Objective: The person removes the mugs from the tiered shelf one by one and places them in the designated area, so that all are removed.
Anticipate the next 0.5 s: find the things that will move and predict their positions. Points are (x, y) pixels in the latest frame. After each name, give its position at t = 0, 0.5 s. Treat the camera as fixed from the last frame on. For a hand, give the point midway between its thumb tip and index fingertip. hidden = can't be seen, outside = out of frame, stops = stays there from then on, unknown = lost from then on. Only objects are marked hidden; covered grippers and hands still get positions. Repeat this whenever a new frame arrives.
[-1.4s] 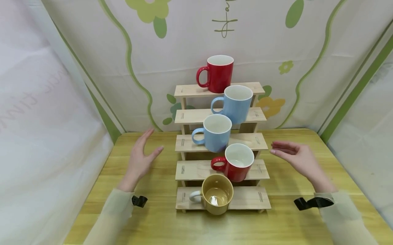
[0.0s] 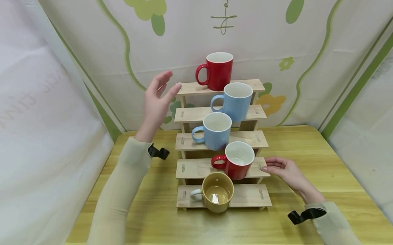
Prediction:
left hand: (174, 77) (191, 67)

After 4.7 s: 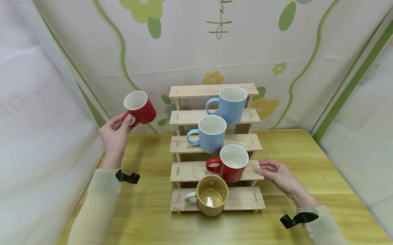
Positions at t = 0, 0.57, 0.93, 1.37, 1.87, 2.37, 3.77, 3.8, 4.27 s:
red mug: (140, 108) (146, 132) (148, 138) (150, 140) (153, 141) stops
left hand: (128, 114) (136, 138) (139, 143) (143, 146) (145, 147) (145, 147) (185, 99) (187, 99) (210, 98)

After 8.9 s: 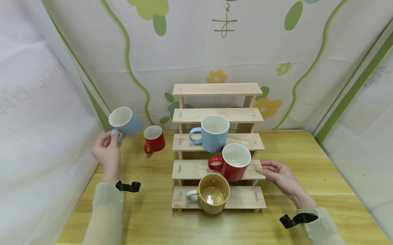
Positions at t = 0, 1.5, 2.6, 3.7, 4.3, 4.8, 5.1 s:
light blue mug: (125, 122) (135, 139) (139, 137) stops
left hand: (114, 130) (130, 145) (137, 145) (151, 147) (153, 132) (190, 128) (198, 130)

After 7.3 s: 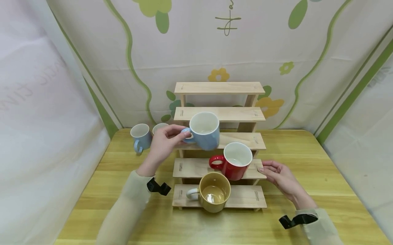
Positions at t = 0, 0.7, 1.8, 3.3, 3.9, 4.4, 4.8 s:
light blue mug: (204, 131) (158, 125) (114, 137) (122, 139) stops
left hand: (188, 131) (140, 133) (101, 148) (114, 146) (115, 143) (109, 138) (113, 125)

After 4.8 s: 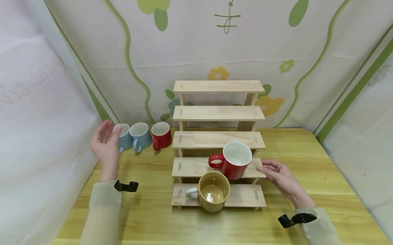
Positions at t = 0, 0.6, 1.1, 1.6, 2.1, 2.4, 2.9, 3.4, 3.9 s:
left hand: (112, 124) (156, 127) (187, 141) (209, 157) (220, 159) stops

